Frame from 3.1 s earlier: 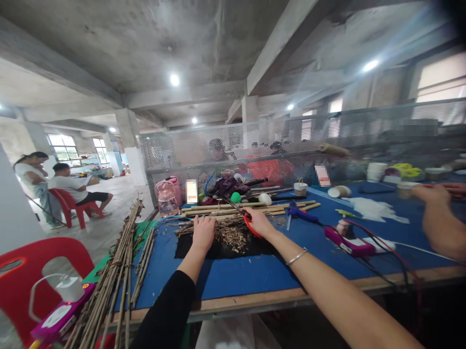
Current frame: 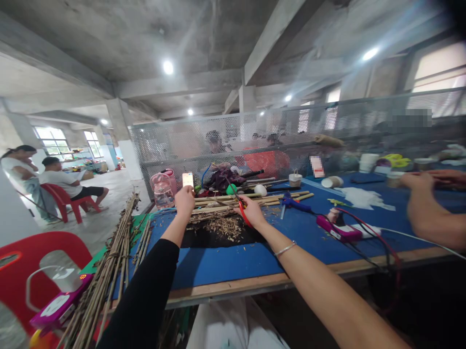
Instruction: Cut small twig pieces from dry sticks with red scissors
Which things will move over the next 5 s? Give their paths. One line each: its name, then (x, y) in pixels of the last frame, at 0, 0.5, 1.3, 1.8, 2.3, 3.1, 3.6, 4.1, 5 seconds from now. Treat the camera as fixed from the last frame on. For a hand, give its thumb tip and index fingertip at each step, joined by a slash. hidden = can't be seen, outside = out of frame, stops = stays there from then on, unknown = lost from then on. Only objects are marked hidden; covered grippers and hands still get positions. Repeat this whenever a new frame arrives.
red-handled scissors: (241, 206) (236, 208) (238, 218) (242, 214) (247, 212) (236, 224) (232, 230) stops
left hand: (190, 189)/(193, 192) (190, 194)/(192, 192) (203, 210)/(205, 211) (212, 214)/(213, 220) (199, 213)/(206, 216) (211, 215)/(212, 212) (215, 218)/(211, 213) (207, 217)/(209, 216) (213, 217)/(208, 215)
right hand: (236, 210)/(237, 198) (234, 209)/(234, 202) (227, 225)/(230, 215) (233, 219)/(234, 210) (237, 215)/(239, 206) (228, 225)/(235, 215) (224, 232)/(230, 226) stops

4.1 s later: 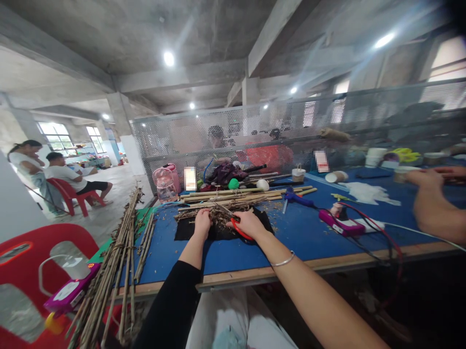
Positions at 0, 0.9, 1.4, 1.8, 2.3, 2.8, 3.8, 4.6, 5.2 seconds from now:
red-handled scissors: (234, 222) (234, 223) (233, 223) (233, 223) (233, 224) (237, 220) (239, 215) (241, 213) (236, 221)
left hand: (210, 211)/(211, 209) (215, 211)/(210, 209) (211, 207)/(205, 209) (216, 210)/(210, 208) (215, 212)/(210, 208) (208, 214)/(208, 211) (217, 205)/(217, 210) (220, 207)/(219, 212) (199, 201)/(202, 205)
right hand: (227, 224)/(233, 220) (226, 226)/(232, 220) (226, 227)/(233, 218) (225, 227)/(231, 219) (225, 226)/(230, 221) (237, 219)/(236, 214) (232, 216)/(232, 205) (232, 214)/(233, 205) (229, 222)/(232, 214)

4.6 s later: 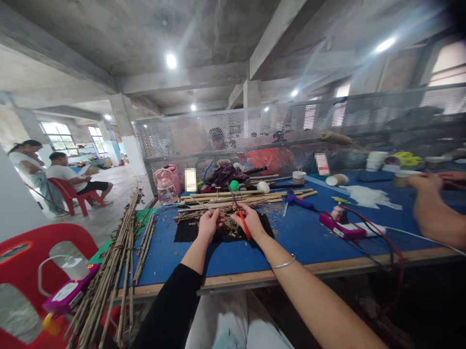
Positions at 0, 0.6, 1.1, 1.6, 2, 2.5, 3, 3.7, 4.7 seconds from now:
red-handled scissors: (241, 215) (236, 223) (236, 211) (232, 216) (239, 213) (233, 220) (236, 217) (232, 212) (231, 218)
thin dry stick: (224, 216) (214, 212) (217, 211) (210, 211) (226, 221) (221, 221) (222, 223) (227, 229) (226, 228)
left hand: (220, 208)/(219, 214) (199, 203)/(202, 206) (216, 207)/(215, 209) (210, 206)/(209, 211) (229, 216)/(228, 220) (226, 214)/(225, 219) (221, 210)/(222, 208) (227, 215)/(229, 215) (227, 220)/(229, 218)
right hand: (232, 216)/(233, 207) (229, 224)/(232, 216) (227, 213)/(227, 204) (231, 215)/(226, 206) (230, 209)/(232, 204) (227, 224)/(226, 214) (227, 219)/(229, 211) (222, 215)/(224, 210) (221, 221)/(229, 218)

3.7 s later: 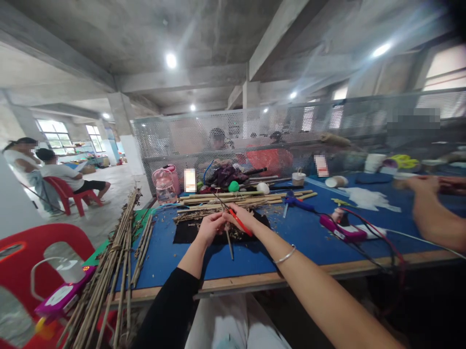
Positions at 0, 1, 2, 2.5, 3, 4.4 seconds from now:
red-handled scissors: (232, 213) (231, 219) (230, 217) (231, 217) (231, 220) (232, 224)
left hand: (227, 216)/(229, 216) (227, 221)/(229, 219) (226, 221)/(229, 218) (227, 219)/(230, 220) (226, 221)/(228, 223) (229, 223)/(226, 231)
right hand: (222, 217)/(224, 211) (221, 222)/(228, 219) (218, 221)/(224, 217) (220, 219)/(228, 222) (221, 221)/(230, 226) (225, 231)/(232, 225)

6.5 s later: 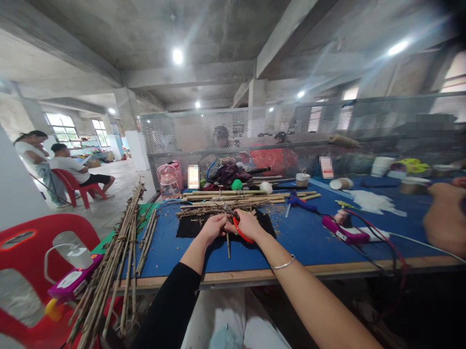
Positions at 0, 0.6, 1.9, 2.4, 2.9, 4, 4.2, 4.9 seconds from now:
right hand: (226, 227)/(233, 215) (225, 227)/(232, 220) (224, 228)/(231, 218) (225, 227)/(232, 221) (224, 230)/(232, 220) (224, 227)/(231, 221) (224, 227)/(230, 220) (231, 215)/(235, 210)

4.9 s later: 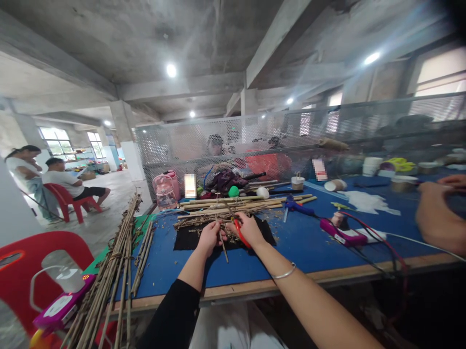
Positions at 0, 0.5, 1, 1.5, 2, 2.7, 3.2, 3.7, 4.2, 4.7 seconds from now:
red-handled scissors: (237, 224) (247, 215) (232, 225) (231, 224) (227, 223) (232, 228) stops
right hand: (229, 223)/(233, 218) (241, 216)/(244, 222) (225, 229)/(230, 227) (222, 226)/(226, 223) (220, 224)/(226, 223) (224, 229)/(232, 231) (226, 226)/(235, 229) (224, 230)/(234, 226) (223, 231)/(232, 228) (223, 232)/(232, 230)

